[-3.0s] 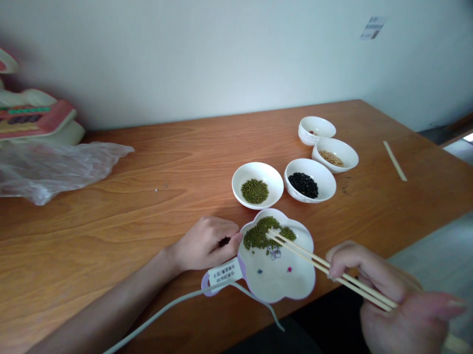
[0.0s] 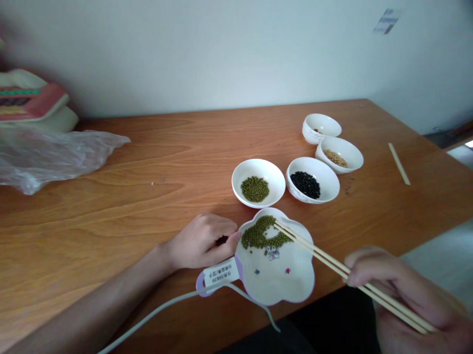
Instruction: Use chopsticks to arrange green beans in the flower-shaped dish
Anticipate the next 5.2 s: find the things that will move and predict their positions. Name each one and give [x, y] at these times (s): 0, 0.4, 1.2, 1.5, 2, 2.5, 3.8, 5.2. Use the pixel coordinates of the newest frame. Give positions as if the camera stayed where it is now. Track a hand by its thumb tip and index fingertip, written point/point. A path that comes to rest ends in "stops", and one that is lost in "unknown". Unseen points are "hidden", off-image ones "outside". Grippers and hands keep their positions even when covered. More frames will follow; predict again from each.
pair of wooden chopsticks: [355, 278] [340, 278] [346, 280] [351, 283] [350, 281] [350, 283] [359, 285] [358, 287]
right hand: outside/[356, 283] [472, 338]/[333, 281] outside/[346, 287] outside/[352, 293] outside/[344, 284] outside/[346, 288] outside/[352, 292] [471, 329]/[346, 292]

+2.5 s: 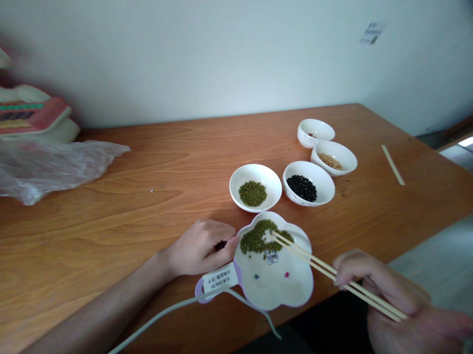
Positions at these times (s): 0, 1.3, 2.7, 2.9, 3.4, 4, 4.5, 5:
pair of wooden chopsticks: [347, 284] [356, 286] [355, 288] [353, 287] [351, 286] [353, 289] [380, 279] [364, 290]
right hand: outside/[345, 289] outside/[351, 294] [461, 324]/[344, 293] [460, 325]/[341, 292] [465, 335]/[339, 292] [458, 332]/[340, 294] unknown

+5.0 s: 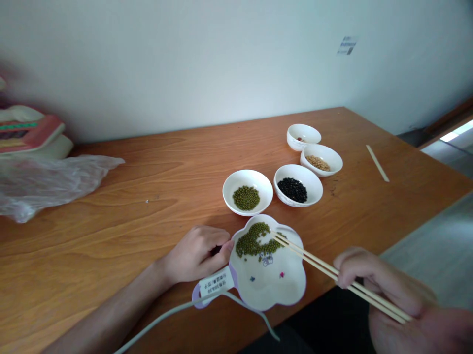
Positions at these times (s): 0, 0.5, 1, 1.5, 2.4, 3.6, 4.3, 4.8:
pair of wooden chopsticks: [347, 281] [334, 277] [340, 281] [336, 282] [328, 283] [336, 271] [335, 273] hidden
right hand: outside/[344, 290] [430, 311]/[324, 282] [441, 315]/[333, 288] unknown

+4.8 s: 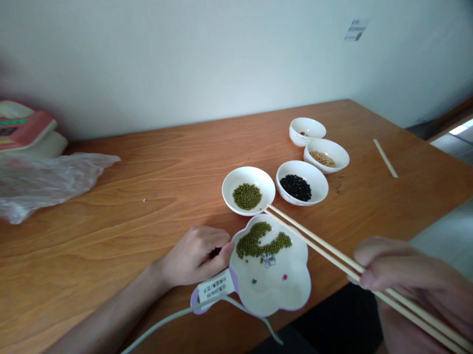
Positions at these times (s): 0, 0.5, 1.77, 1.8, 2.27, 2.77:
pair of wooden chopsticks: hidden hidden [340, 276] [340, 276] [350, 279] [353, 276]

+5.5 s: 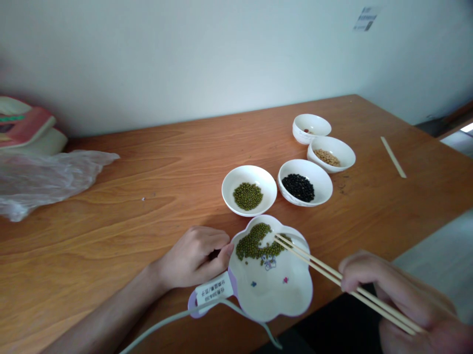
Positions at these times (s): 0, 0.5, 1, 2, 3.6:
pair of wooden chopsticks: [352, 286] [351, 286] [351, 285] [347, 285] [370, 293]
right hand: outside/[347, 292] [457, 321]/[343, 282] outside/[346, 289] outside/[343, 294] outside/[369, 305]

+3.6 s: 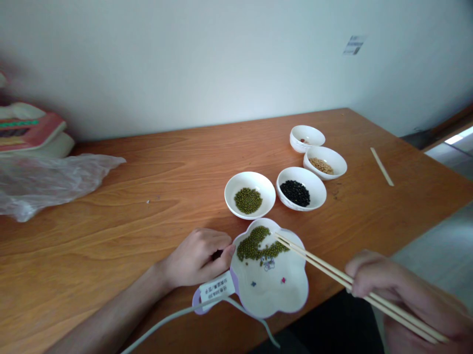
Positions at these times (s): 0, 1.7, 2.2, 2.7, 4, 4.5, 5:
pair of wooden chopsticks: [357, 286] hidden hidden [331, 276] hidden hidden [342, 286]

